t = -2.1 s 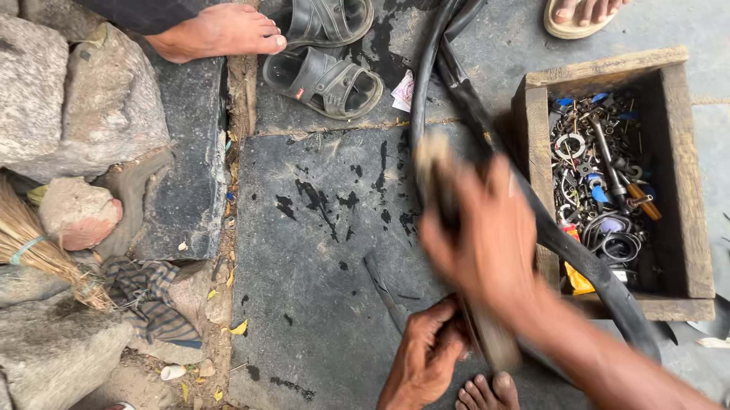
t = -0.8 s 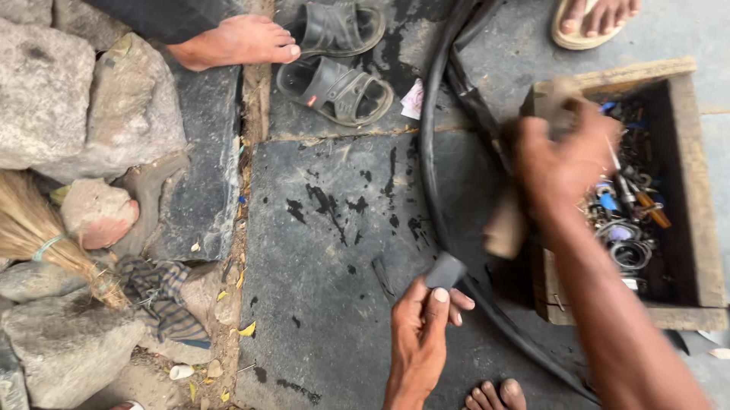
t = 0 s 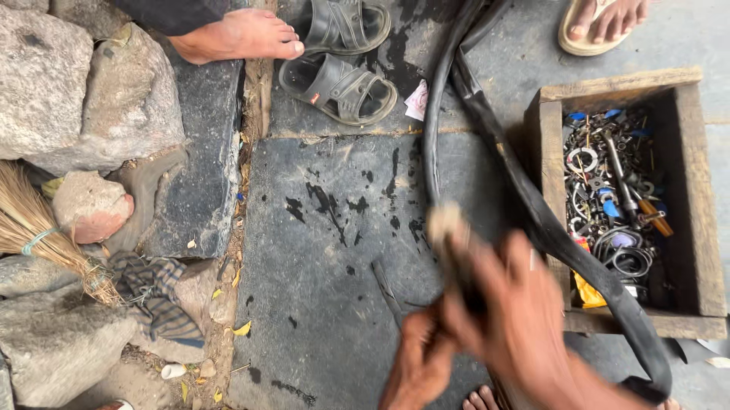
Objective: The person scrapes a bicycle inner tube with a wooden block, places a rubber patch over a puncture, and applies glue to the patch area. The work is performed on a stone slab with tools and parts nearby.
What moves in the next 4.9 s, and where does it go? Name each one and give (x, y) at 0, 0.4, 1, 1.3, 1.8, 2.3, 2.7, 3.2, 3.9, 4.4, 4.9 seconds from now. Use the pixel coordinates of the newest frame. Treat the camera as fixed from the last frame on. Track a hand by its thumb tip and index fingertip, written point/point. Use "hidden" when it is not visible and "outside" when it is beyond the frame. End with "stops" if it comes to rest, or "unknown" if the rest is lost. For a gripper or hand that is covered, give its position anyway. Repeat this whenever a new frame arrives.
wooden sanding block: (479, 313) (522, 297) (498, 300) (638, 203) (511, 195) (494, 209) (489, 329) (466, 358) (489, 219) (489, 231) (501, 312)
small rubber patch: (446, 279) (445, 276) (448, 289) (450, 296) (464, 297) (469, 310) hidden hidden hidden hidden hidden
left hand: (448, 314)/(469, 303) (440, 300)/(454, 276) (473, 323)/(478, 316) (447, 313)/(465, 289) (458, 311)/(467, 313) (465, 323)/(482, 314) (465, 341)/(465, 342) (427, 319)/(437, 321) (465, 326)/(481, 327) (468, 327)/(488, 318) (465, 328)/(482, 329)
right hand: (467, 298)/(470, 249) (498, 286)/(498, 244) (483, 302)/(481, 247) (620, 151)/(626, 110) (526, 143)/(546, 121) (492, 159)/(506, 134) (478, 334)/(459, 276) (443, 341)/(433, 272) (490, 178)/(512, 155) (483, 182)/(499, 149) (490, 298)/(468, 244)

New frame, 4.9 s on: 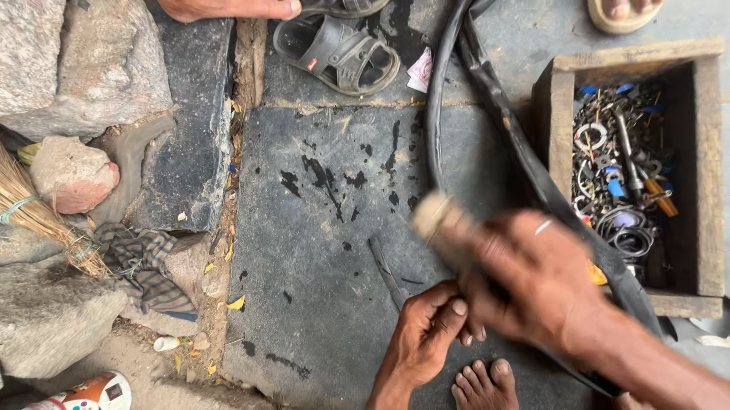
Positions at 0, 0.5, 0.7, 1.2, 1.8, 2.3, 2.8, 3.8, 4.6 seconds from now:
wooden sanding block: (502, 282) (469, 285) (532, 160) (504, 165) (547, 186) (607, 208) (493, 186) (483, 224) (684, 196)
small rubber patch: hidden hidden (448, 269) (462, 276) (453, 258) (453, 276) (455, 270) hidden (458, 259)
left hand: (464, 299)/(481, 300) (454, 304)/(467, 292) (448, 286)/(462, 282) (457, 294)/(466, 272) (459, 279)/(469, 259) (446, 293)/(463, 288) (454, 287)/(468, 295) (467, 300)/(479, 291) (454, 277)/(467, 250)
right hand: (490, 268)/(469, 212) (454, 269)/(458, 217) (537, 114)/(562, 88) (508, 104)/(533, 91) (546, 128)/(572, 104) (571, 164)/(567, 152) (490, 130)/(516, 91) (469, 178)/(487, 136) (641, 154)/(660, 136)

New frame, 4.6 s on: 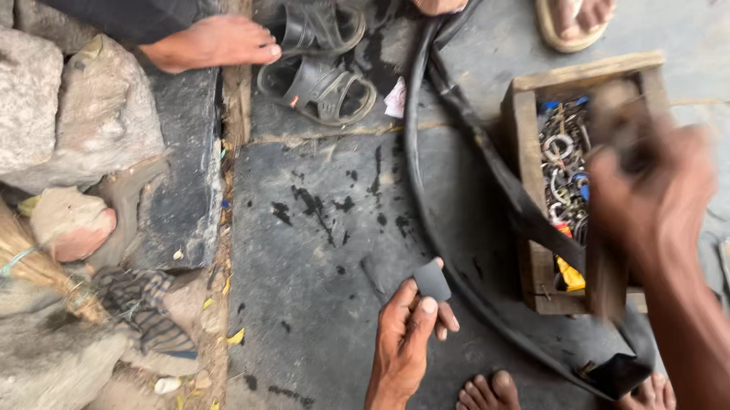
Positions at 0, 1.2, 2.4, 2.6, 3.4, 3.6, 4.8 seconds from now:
wooden sanding block: (610, 203) (504, 288) (464, 308) (564, 183) (462, 339) (454, 207) (590, 190)
small rubber patch: (431, 281) (402, 278) (419, 290) (422, 292) (438, 301) (441, 303) (432, 290)
left hand: (428, 298)/(439, 271) (403, 299)/(418, 285) (443, 324)/(452, 327) (418, 307)/(434, 294) (420, 300)/(430, 291) (442, 319)/(453, 310) (426, 307)/(445, 306)
right hand: (569, 170)/(582, 154) (509, 218)/(510, 222) (457, 303)/(431, 253) (515, 141)/(526, 121) (458, 303)/(459, 258) (451, 164)/(468, 137) (568, 123)/(569, 98)

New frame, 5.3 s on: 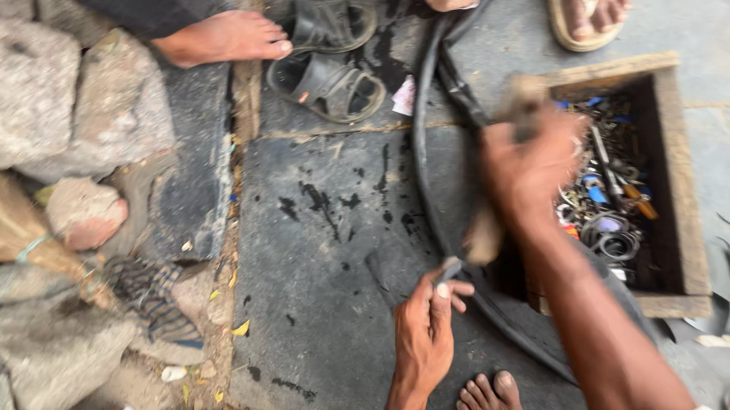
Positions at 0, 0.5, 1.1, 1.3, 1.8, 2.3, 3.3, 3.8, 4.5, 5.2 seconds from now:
wooden sanding block: (504, 171) (487, 187) (539, 162) (488, 345) (492, 293) (578, 267) (529, 223) (537, 189) (505, 331) (478, 215)
small rubber patch: (449, 270) (452, 280) (449, 281) (446, 278) (438, 272) (430, 264) (436, 270) (435, 277) (429, 272) (460, 274)
left hand: (446, 295)/(455, 302) (454, 298)/(464, 296) (448, 298)/(463, 270) (440, 289)/(453, 270) (461, 295)/(460, 295) (430, 289)/(444, 278) (434, 288)/(443, 277) (434, 290)/(444, 268) (438, 295)/(449, 268) (478, 307)/(489, 293)
right hand: (515, 111)/(540, 91) (490, 119)/(516, 83) (533, 121)/(561, 99) (469, 323)/(445, 258) (476, 273)/(470, 217) (543, 203)/(551, 174) (511, 169)/(524, 144) (525, 125)/(548, 105) (489, 291)/(482, 242) (451, 179)/(471, 139)

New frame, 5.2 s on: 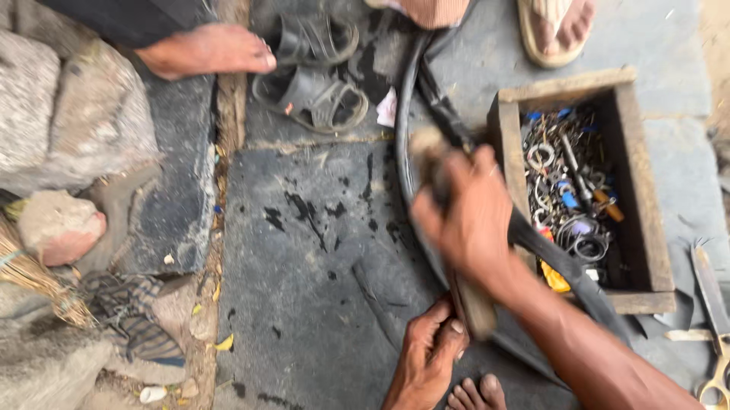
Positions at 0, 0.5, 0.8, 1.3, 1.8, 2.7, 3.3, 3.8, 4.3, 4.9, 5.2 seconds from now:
wooden sanding block: (452, 233) (588, 119) (606, 134) (585, 153) stops
small rubber patch: (437, 290) (457, 291) (467, 290) (534, 285) outside (729, 363) (606, 238) (514, 263) (476, 287) (455, 295) (455, 295)
black bicycle inner tube: (519, 228) (519, 228) (519, 228) (519, 228) (520, 241) (482, 241) (403, 237) (405, 214) (413, 221) (419, 227) (420, 228)
left hand: (455, 321)/(465, 308) (454, 304)/(457, 268) (465, 302)/(467, 265) (531, 298)/(539, 257) (624, 371)/(586, 330) (597, 334)/(545, 286) (481, 348)/(444, 301) (472, 328)/(433, 277) (463, 329)/(436, 272) (462, 331)/(441, 277) (463, 332)/(440, 277)
right hand: (427, 199)/(444, 163) (564, 141)/(536, 104) (581, 164)/(568, 114) (557, 277)/(553, 296) outside outside (630, 237)/(632, 227) (530, 271)/(525, 257) (485, 288)/(479, 280) (456, 298)/(462, 284) (453, 301)/(460, 279)

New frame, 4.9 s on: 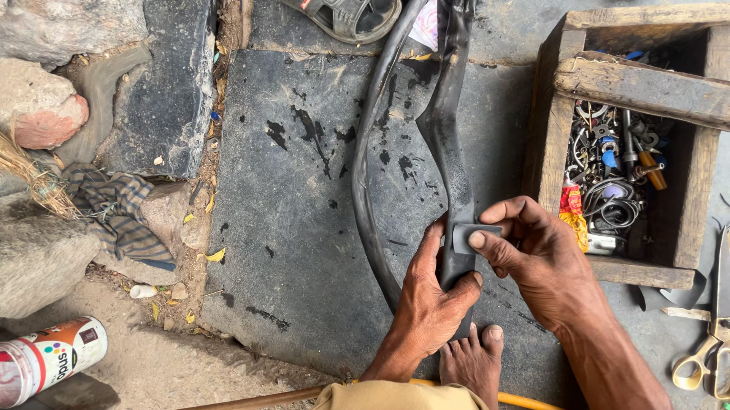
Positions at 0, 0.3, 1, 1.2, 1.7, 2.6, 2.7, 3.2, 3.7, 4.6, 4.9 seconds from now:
small rubber patch: (473, 238) (473, 238) (471, 242) (468, 245) (437, 239) (431, 231) (431, 231) (431, 228) (431, 231) (514, 233) (500, 225)
black bicycle inner tube: (445, 154) (446, 155) (449, 161) (449, 164) (457, 175) (457, 173) (458, 175) (460, 173) (459, 176) (536, 174) (525, 163)
metal socket tool: (628, 139) (628, 139) (628, 139) (628, 139) (628, 139) (628, 139) (628, 139) (628, 139) (628, 139) (651, 136) (611, 173)
left hand: (474, 278)/(461, 216) (474, 279)/(459, 216) (452, 253)/(470, 232) (440, 245)/(467, 241) (402, 243)/(433, 270) (397, 240)/(421, 262) (398, 239)/(421, 259) (405, 240)/(439, 221) (406, 240)/(440, 225) (522, 283)/(483, 212) (502, 275)/(477, 229)
right hand: (475, 242)/(483, 227) (470, 244)/(482, 221) (464, 249)/(484, 215) (461, 254)/(481, 220) (519, 249)/(458, 231) (506, 248)/(457, 227) (504, 247)/(459, 228) (510, 246)/(458, 226) (516, 253)/(459, 228) (659, 171)/(676, 143) (628, 162)/(651, 148)

